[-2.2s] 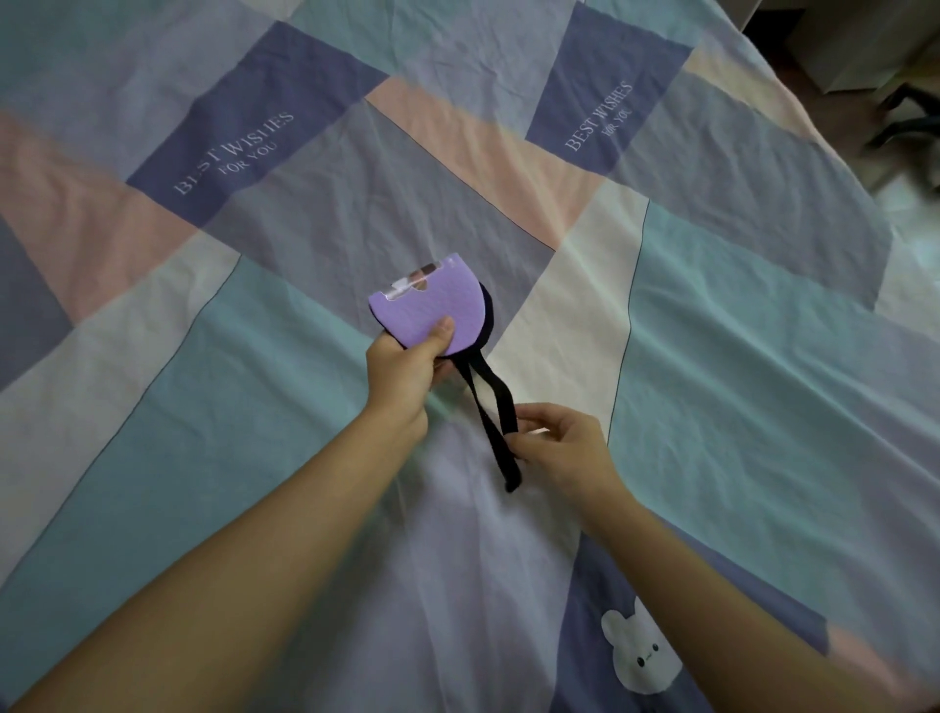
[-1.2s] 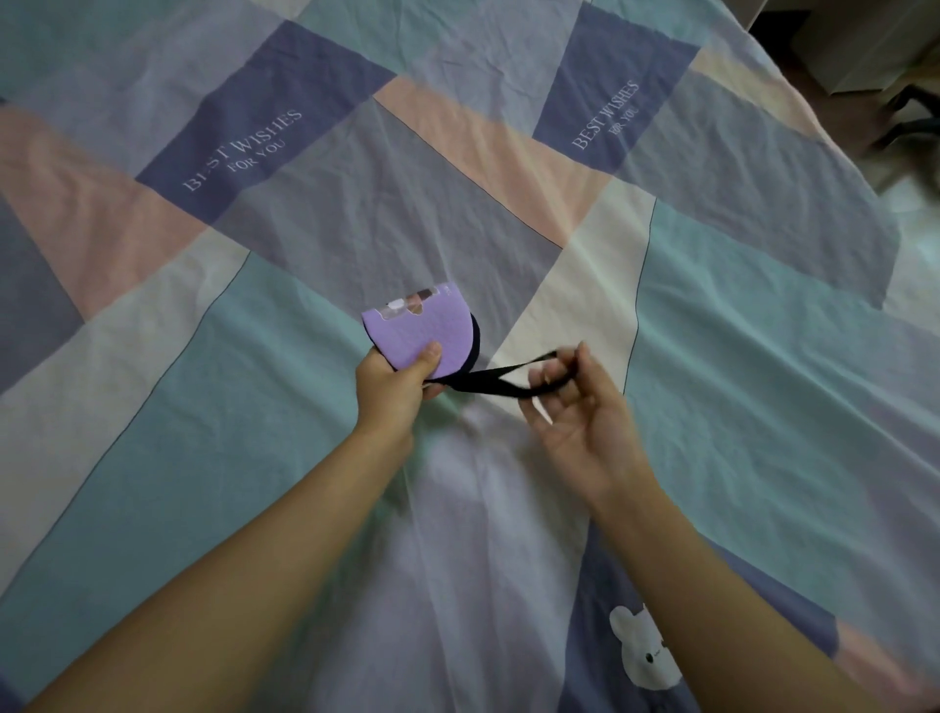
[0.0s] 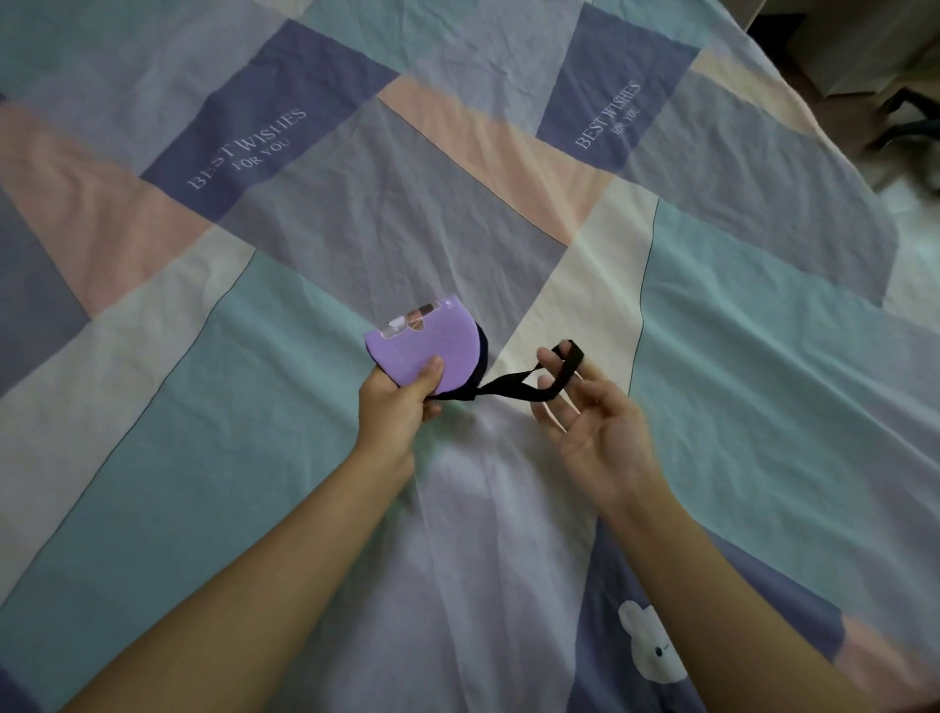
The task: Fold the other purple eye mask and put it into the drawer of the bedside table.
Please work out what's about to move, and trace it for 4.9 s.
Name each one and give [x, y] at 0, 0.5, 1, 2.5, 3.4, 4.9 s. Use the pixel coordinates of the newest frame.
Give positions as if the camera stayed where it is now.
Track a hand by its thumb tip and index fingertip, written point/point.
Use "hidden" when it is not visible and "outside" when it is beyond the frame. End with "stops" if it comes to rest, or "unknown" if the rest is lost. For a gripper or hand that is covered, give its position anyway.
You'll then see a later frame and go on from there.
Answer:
purple eye mask: [427, 348] [485, 372] [499, 402] hidden hidden hidden
left hand: [436, 357]/[427, 347] [486, 382]/[486, 361] [500, 412]/[499, 394] unknown
right hand: [573, 380]/[556, 349] [510, 391]/[523, 344] [493, 410]/[504, 377] unknown

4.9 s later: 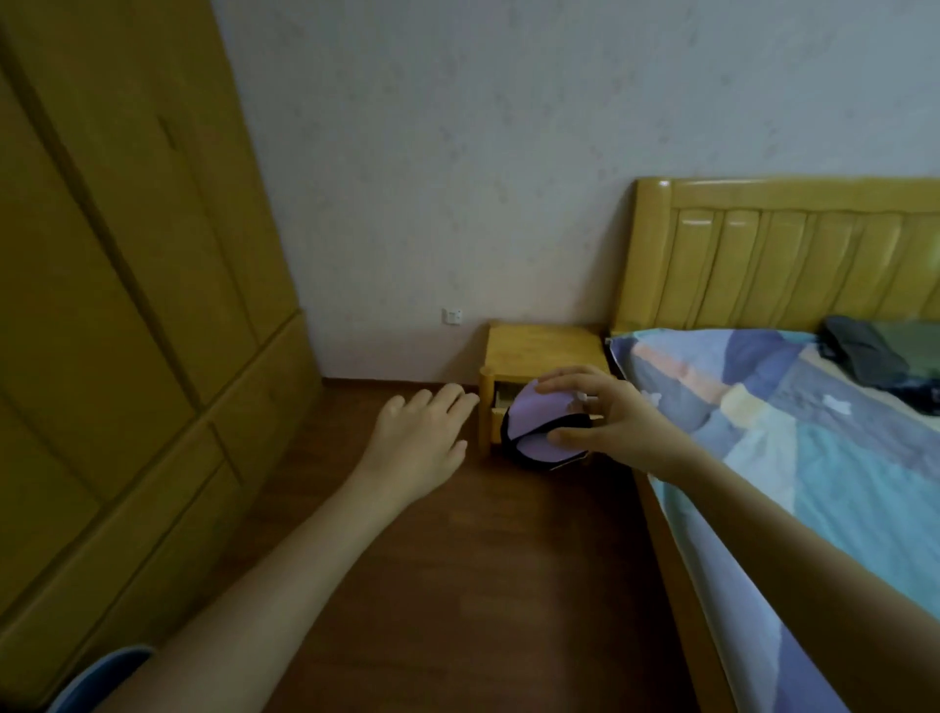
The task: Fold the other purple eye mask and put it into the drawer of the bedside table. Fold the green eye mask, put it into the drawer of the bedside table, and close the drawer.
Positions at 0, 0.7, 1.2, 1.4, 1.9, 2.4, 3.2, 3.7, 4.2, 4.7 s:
purple eye mask: [545, 425] [546, 346] [522, 381] [521, 399] [515, 414] [519, 367] hidden hidden hidden hidden
left hand: [469, 432]/[474, 383] [517, 354]/[518, 343] [513, 380]/[512, 377] [517, 397]/[514, 394] [521, 408]/[513, 402] [521, 363]/[518, 357] [569, 183]/[574, 164] [613, 202]/[630, 181] [648, 277]/[693, 244] unknown
right hand: [551, 434]/[533, 388] [549, 356]/[545, 342] [524, 387]/[522, 379] [522, 403]/[519, 397] [519, 421]/[511, 418] [530, 368]/[523, 361] [592, 186]/[597, 159] [639, 194]/[653, 165] [632, 294]/[678, 241] unknown

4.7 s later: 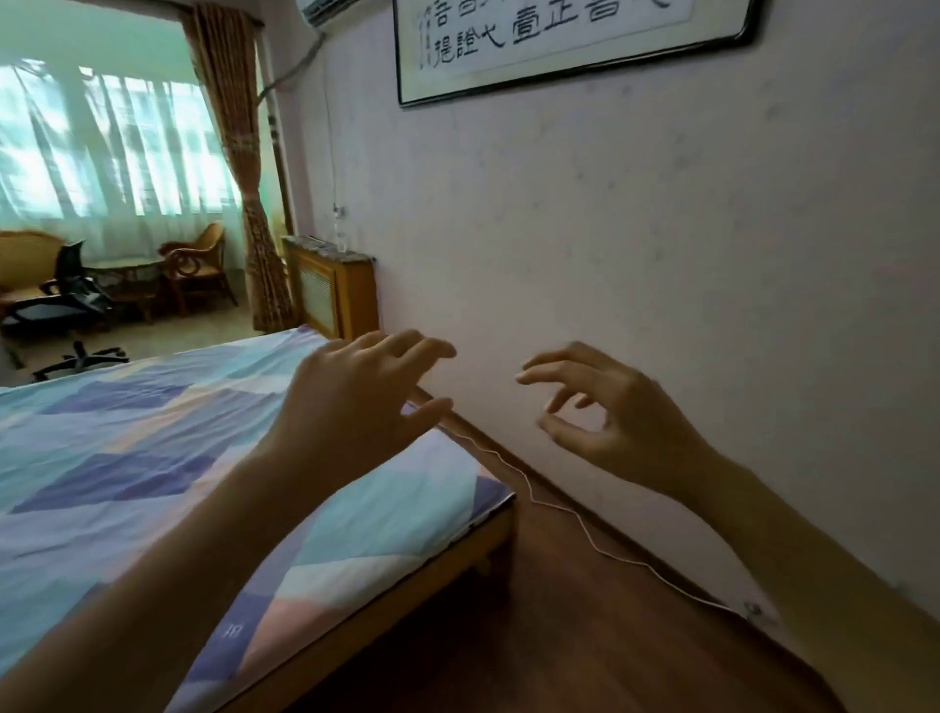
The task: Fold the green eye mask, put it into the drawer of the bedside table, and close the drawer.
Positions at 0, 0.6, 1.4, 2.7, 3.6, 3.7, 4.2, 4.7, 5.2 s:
left hand: [452, 406]/[445, 355] [629, 316]/[621, 299] [548, 240]/[540, 227] [385, 220]/[379, 208] [303, 217]/[295, 209] [295, 217]/[287, 211] [239, 231]/[226, 224] [159, 244]/[145, 240] [83, 259]/[67, 257]
right hand: [536, 419]/[515, 380] [685, 311]/[677, 293] [558, 242]/[552, 235] [396, 219]/[387, 206] [316, 216]/[307, 205] [310, 211]/[302, 202] [245, 221]/[233, 213] [165, 230]/[151, 225] [80, 252]/[68, 250]

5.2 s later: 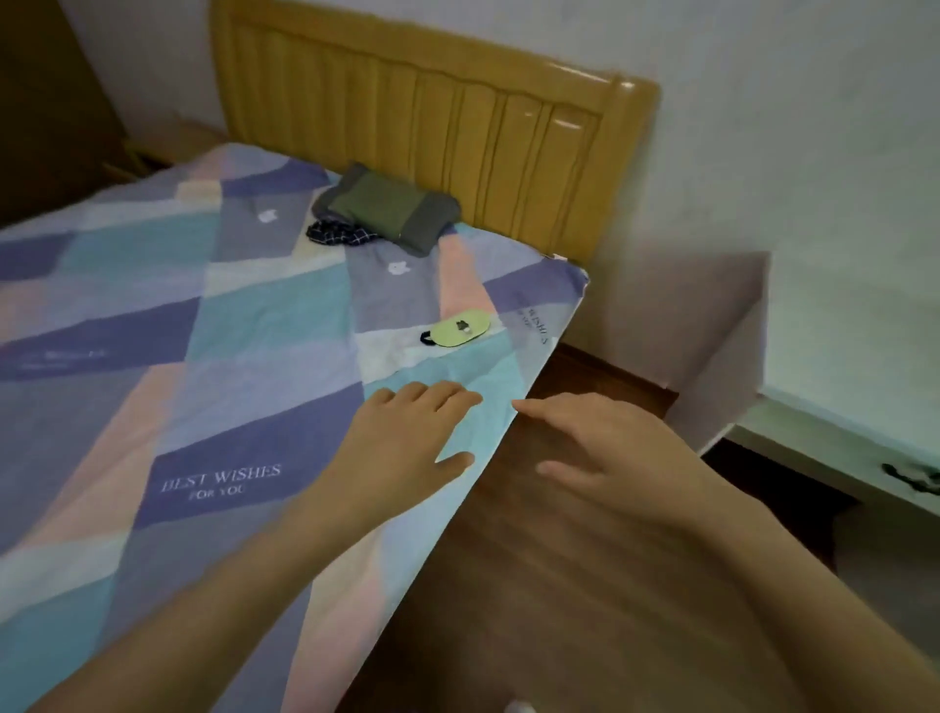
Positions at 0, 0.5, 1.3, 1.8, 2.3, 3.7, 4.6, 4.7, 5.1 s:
green eye mask: [460, 328] [460, 328] [460, 328] [467, 325] [463, 309] [441, 300] [435, 303] [436, 306] [426, 309]
left hand: [481, 448]/[483, 389] [472, 305]/[460, 278] [462, 328]/[453, 314] [461, 322]/[461, 305] [467, 298]/[453, 286] [447, 299]/[435, 298] [445, 301]/[435, 300] [446, 302]/[435, 302] [438, 305]/[425, 306]
right hand: [532, 453]/[508, 390] [496, 304]/[474, 283] [483, 333]/[466, 318] [475, 332]/[463, 314] [465, 306]/[459, 295] [458, 304]/[449, 293] [463, 299]/[475, 282] stops

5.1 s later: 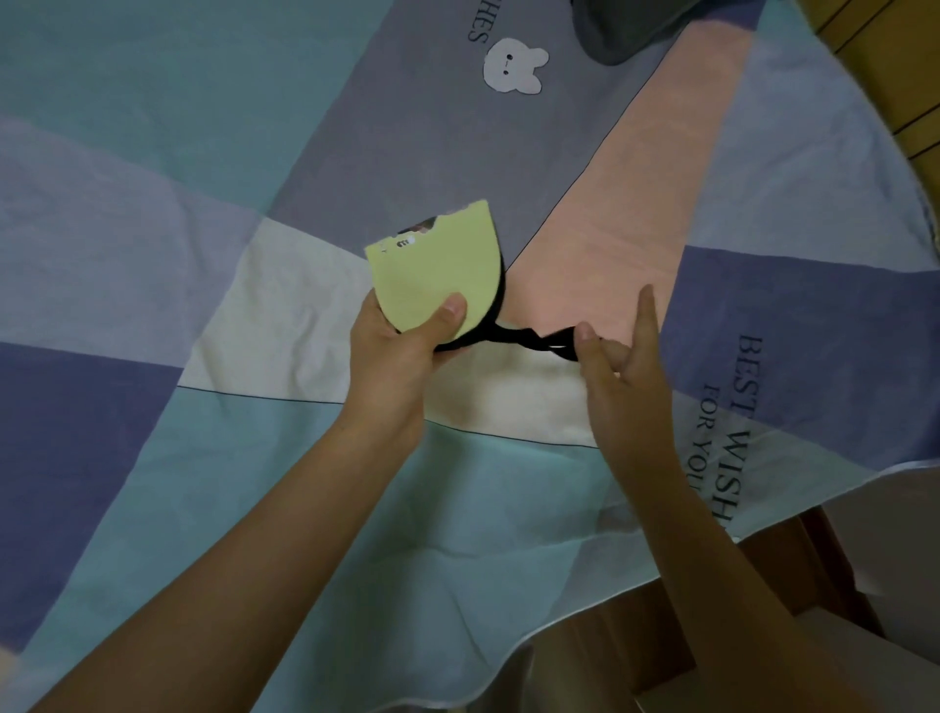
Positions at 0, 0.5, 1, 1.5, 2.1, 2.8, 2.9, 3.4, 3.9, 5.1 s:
green eye mask: [439, 275] [406, 265] [413, 293] [449, 307] [504, 344] [516, 355] [516, 349] [541, 355] [549, 334] outside
left hand: [458, 303]/[433, 271] [429, 287]/[400, 264] [432, 312]/[405, 289] [463, 328]/[443, 295] [520, 375]/[516, 351] [519, 393]/[526, 373] [513, 384]/[528, 366] [546, 368]/[470, 303] [520, 352]/[537, 363] [220, 20]/outside
right hand: [583, 323]/[648, 281] [537, 352]/[552, 382] [656, 307]/[613, 336] [564, 349]/[563, 305] [524, 360]/[538, 310] [503, 380]/[527, 330] [495, 377]/[527, 323] [529, 382]/[552, 338] [547, 355]/[563, 329] unknown

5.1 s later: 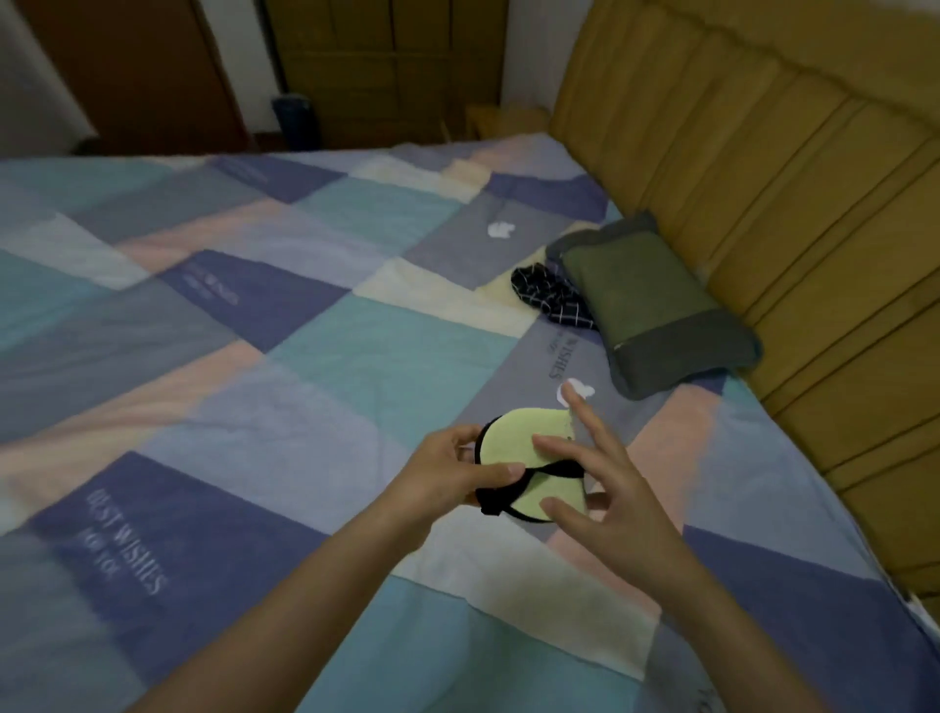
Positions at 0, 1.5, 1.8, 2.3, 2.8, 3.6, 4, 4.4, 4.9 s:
green eye mask: [532, 465] hidden hidden hidden hidden hidden hidden outside outside

